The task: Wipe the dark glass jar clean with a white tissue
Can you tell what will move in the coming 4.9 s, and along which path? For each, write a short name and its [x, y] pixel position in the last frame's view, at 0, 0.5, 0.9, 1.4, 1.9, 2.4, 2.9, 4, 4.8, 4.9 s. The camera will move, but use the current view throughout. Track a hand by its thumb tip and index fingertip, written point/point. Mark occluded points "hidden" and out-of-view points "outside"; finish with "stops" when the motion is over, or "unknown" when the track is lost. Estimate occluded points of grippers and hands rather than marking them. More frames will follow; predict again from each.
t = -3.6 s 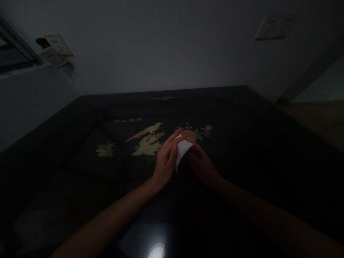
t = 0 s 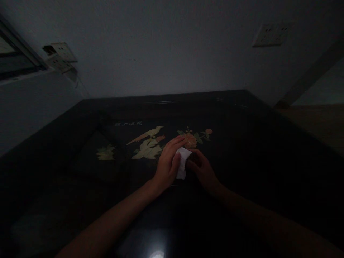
dark glass jar: [189, 163] [182, 159] [182, 158] [187, 162] [182, 162] [181, 161] [186, 162] [180, 154] stops
white tissue: [183, 161] [173, 160] [172, 158] [181, 155] [173, 157] [172, 157] [181, 159] [172, 157] [173, 154] [173, 154]
left hand: [180, 153]/[188, 143] [174, 142]/[185, 140] [169, 141]/[179, 140] [181, 154]/[186, 142] [174, 145]/[182, 146] [171, 145]/[181, 146] [178, 150]/[187, 150] [171, 143]/[176, 142] [168, 140]/[176, 136] [169, 142]/[177, 137]
right hand: [184, 161]/[186, 154] [187, 162]/[185, 154] [186, 160]/[186, 152] [183, 162]/[184, 155] [183, 165]/[183, 155] [184, 163]/[184, 155] [182, 165]/[186, 157] [188, 154]/[185, 153] [188, 157]/[181, 153] [186, 158]/[181, 153]

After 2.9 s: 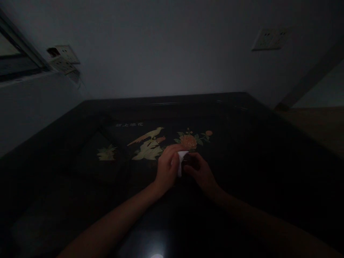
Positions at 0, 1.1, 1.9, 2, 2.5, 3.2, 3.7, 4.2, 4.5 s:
dark glass jar: [186, 163] [181, 156] [183, 157] [183, 157] [185, 161] [179, 160] [183, 160] [182, 159] [180, 159]
white tissue: [181, 161] [172, 159] [173, 156] [173, 155] [176, 158] [171, 155] [176, 160] [172, 154] [172, 157]
left hand: [178, 152]/[187, 152] [171, 145]/[176, 144] [168, 141]/[177, 138] [170, 143]/[178, 139] [174, 148]/[184, 144] [169, 144]/[181, 144] [175, 149]/[185, 148] [171, 143]/[181, 144] [171, 144]/[183, 143]
right hand: [182, 166]/[186, 158] [188, 155]/[185, 155] [188, 159]/[181, 154] [186, 160]/[181, 155] [183, 165]/[181, 157] [187, 164]/[179, 157] [182, 167]/[181, 157] [187, 163]/[180, 157] [187, 164]/[180, 157]

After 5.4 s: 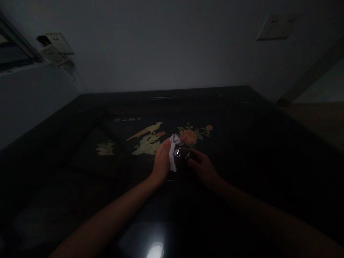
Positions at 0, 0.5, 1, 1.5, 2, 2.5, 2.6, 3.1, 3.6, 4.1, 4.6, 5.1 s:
dark glass jar: [182, 156] [180, 155] [181, 155] [182, 157] [179, 155] [180, 155] [182, 154] [182, 156] [179, 156] [177, 151] [181, 154] [180, 154]
right hand: [185, 160]/[181, 153] [187, 160]/[179, 153] [185, 161]/[180, 154] [183, 162]/[181, 153] [187, 161]/[180, 153] [186, 161]/[180, 154] [186, 161]/[180, 154] [185, 161]/[181, 153] [187, 162]/[178, 153] [187, 153]/[188, 149] [180, 158]/[179, 149] [189, 157]/[179, 154]

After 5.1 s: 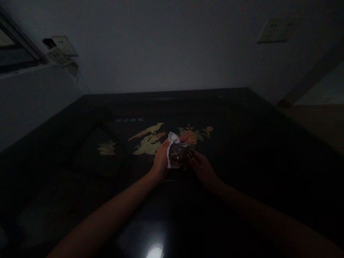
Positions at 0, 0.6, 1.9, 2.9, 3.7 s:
white tissue: [171, 149] [173, 153] [173, 151] [180, 156] [173, 149]
left hand: [172, 137]/[184, 139] [172, 139]/[185, 138] [174, 142]/[185, 140] [176, 145]/[186, 148] [172, 141]/[183, 141]
right hand: [189, 157]/[179, 154] [190, 154]/[180, 152] [191, 158]/[179, 156] [183, 162]/[186, 149] [189, 158]/[186, 155]

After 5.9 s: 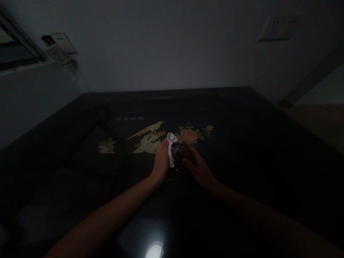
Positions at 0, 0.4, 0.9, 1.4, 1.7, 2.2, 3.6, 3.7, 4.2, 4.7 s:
dark glass jar: [181, 153] [185, 158] [181, 154] [178, 155] [181, 156] [185, 161] [191, 146] [192, 146] [198, 148] [200, 148]
white tissue: hidden [180, 155] [172, 150] [172, 144] [172, 152] [186, 153] [179, 148] [179, 146] [187, 145] [194, 146]
right hand: [180, 158]/[182, 151] [181, 160]/[184, 154] [185, 159]/[186, 155] [187, 163]/[183, 152] [186, 158]/[184, 155] [181, 161]/[187, 154] [198, 145]/[194, 141] [198, 145]/[195, 141] [208, 138]/[196, 138] [208, 136]/[195, 138]

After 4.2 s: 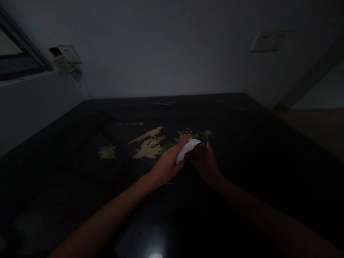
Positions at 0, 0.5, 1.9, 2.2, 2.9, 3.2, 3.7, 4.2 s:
white tissue: [187, 148] [193, 149] [195, 160] [191, 154] [188, 154] [188, 157] [199, 162] [195, 156]
left hand: [184, 160]/[190, 142] [182, 163]/[193, 146] [191, 176]/[203, 162] [194, 173]/[203, 154] [186, 164]/[195, 152] [186, 167]/[195, 157] [196, 178]/[208, 162] [196, 172]/[205, 154]

